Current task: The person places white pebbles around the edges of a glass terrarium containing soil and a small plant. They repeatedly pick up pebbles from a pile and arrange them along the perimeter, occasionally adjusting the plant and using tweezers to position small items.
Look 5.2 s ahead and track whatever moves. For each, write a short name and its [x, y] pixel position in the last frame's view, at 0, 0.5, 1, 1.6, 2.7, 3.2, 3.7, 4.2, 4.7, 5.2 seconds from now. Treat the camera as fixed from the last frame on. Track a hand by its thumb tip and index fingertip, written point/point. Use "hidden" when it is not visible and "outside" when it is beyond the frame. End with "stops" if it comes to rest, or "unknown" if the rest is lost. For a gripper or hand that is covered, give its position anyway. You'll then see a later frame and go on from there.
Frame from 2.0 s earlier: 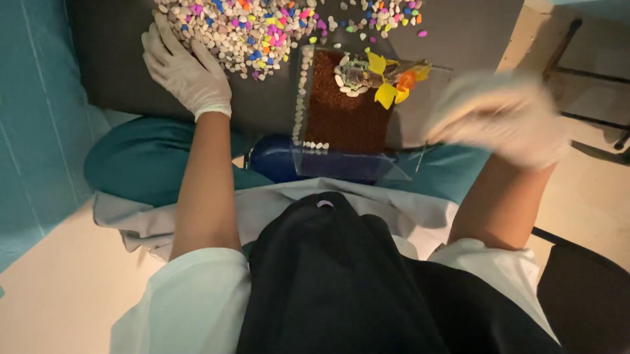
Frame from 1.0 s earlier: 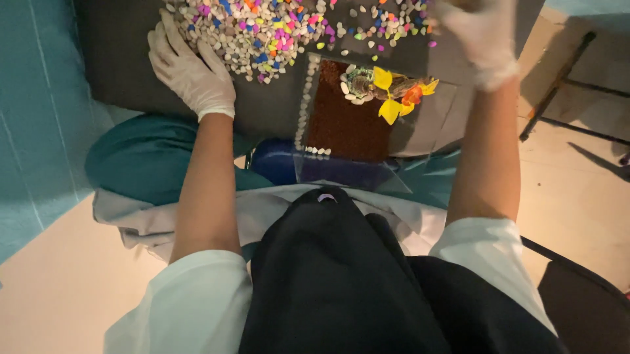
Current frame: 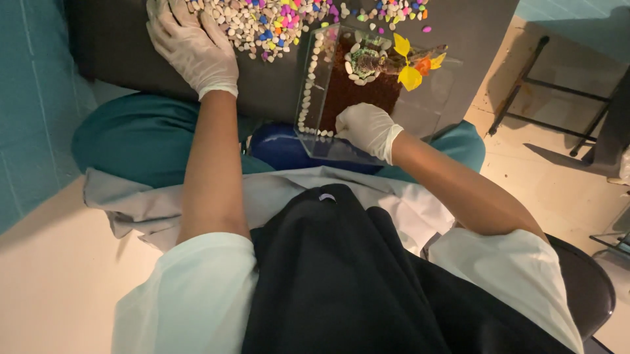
small white pebble: hidden hidden hidden [397, 9] [342, 135] stops
right hand: [341, 131]/[340, 135] [340, 130]/[341, 132] [471, 37]/[473, 59] [397, 8]/[400, 6] [350, 129]/[347, 132] [347, 130]/[352, 131] [345, 131]/[351, 132] [475, 96]/[468, 107] [395, 19]/[391, 16] outside

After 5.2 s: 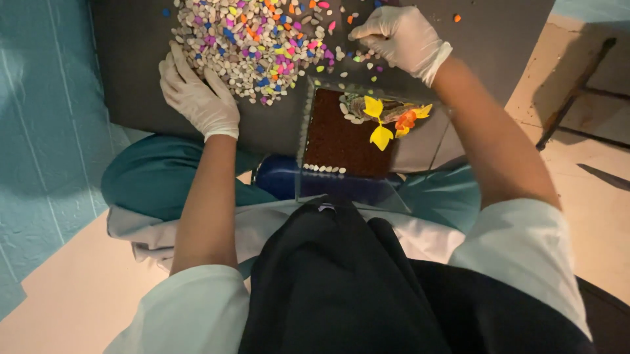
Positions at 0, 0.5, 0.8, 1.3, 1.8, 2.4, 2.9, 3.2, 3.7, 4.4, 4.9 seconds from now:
small white pebble: hidden [360, 38] [358, 78] [356, 129] [354, 169] [348, 174] stops
handful of multicolored pebbles: hidden hidden hidden hidden hidden hidden hidden [272, 17] [255, 26] [384, 39] [388, 52]
right hand: [363, 38]/[354, 34] [367, 47]/[368, 43] [453, 140]/[458, 129] [366, 166]/[361, 166] [374, 164]/[365, 166] [359, 174]/[359, 177] [408, 65]/[399, 68] [335, 29]/[313, 22] [273, 70]/[247, 45] [411, 65]/[401, 35] [433, 28]/[430, 18]

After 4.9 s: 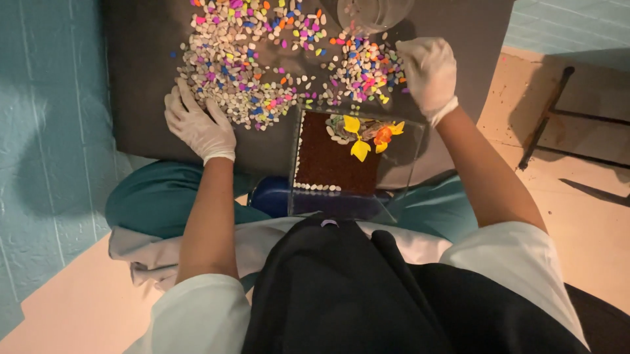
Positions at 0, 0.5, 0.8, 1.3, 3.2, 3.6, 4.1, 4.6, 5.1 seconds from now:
small white pebble: hidden [364, 44] [355, 104] [342, 188] stops
right hand: [399, 55]/[395, 47] [368, 47]/[367, 46] [438, 67]/[444, 79] [346, 182]/[349, 183] unknown

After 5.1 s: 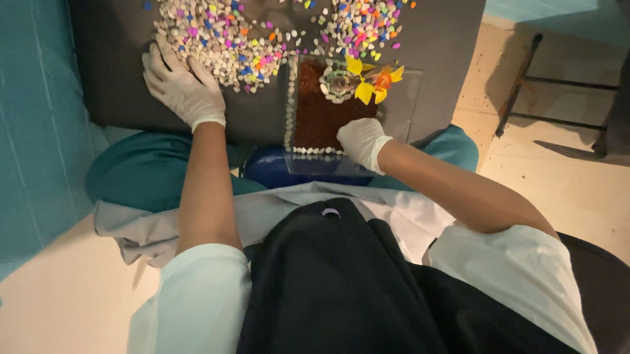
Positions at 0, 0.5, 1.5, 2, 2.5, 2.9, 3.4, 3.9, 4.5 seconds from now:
small white pebble: hidden hidden hidden [370, 29] [366, 90] [362, 160] [346, 151] stops
left hand: [189, 54]/[157, 38] [194, 64]/[157, 41] [195, 62]/[159, 38] [194, 62]/[159, 39] [191, 59]/[163, 41] [192, 59]/[160, 43] [194, 56]/[162, 40] [189, 67]/[143, 52] [325, 138]/[322, 145]
right hand: [358, 144]/[353, 147] [348, 150]/[355, 149] [377, 26]/[374, 15] [366, 38]/[367, 30] [404, 24]/[412, 20] [374, 160]/[367, 162] [357, 144]/[356, 145] [354, 144]/[361, 144] [437, 161]/[430, 160]

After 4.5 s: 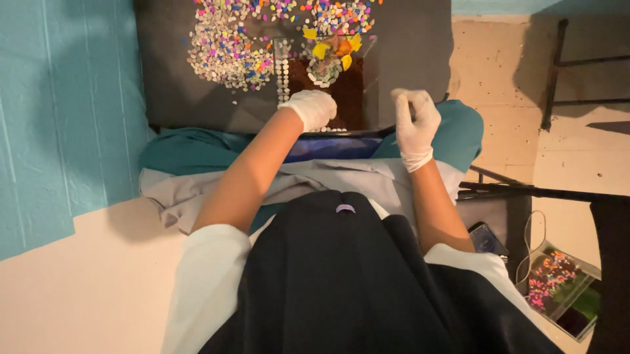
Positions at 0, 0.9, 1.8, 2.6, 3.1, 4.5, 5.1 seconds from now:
small white pebble: hidden hidden hidden hidden [345, 16] [353, 127] [355, 128]
left hand: [322, 115]/[322, 124] [325, 121]/[328, 128] [222, 82]/[225, 77] [218, 80]/[194, 69] [220, 79]/[196, 68] stops
right hand: [401, 94]/[394, 95] [401, 99]/[397, 104] [412, 89]/[406, 87] [353, 9]/[350, 8] [349, 23]/[346, 17] [362, 114]/[359, 122] [363, 112]/[360, 118]

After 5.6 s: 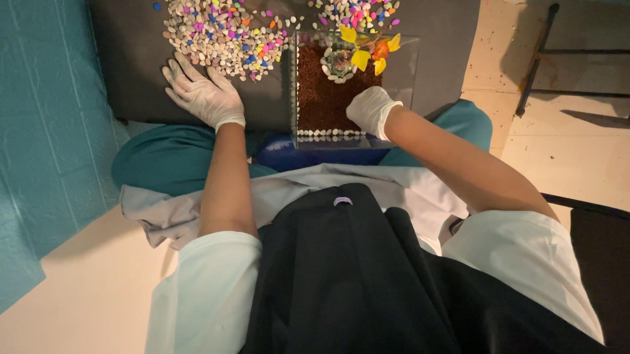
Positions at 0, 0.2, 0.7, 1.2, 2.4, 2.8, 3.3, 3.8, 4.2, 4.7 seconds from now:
small white pebble: hidden hidden hidden [367, 2] [372, 129] [372, 131] stops
right hand: [375, 113]/[369, 121] [375, 114]/[370, 123] [390, 108]/[384, 112] [373, 4]/[370, 6] [381, 116]/[380, 118] [381, 115]/[377, 120] [382, 115]/[377, 123] [402, 116]/[397, 112] outside [347, 4]/[340, 2]

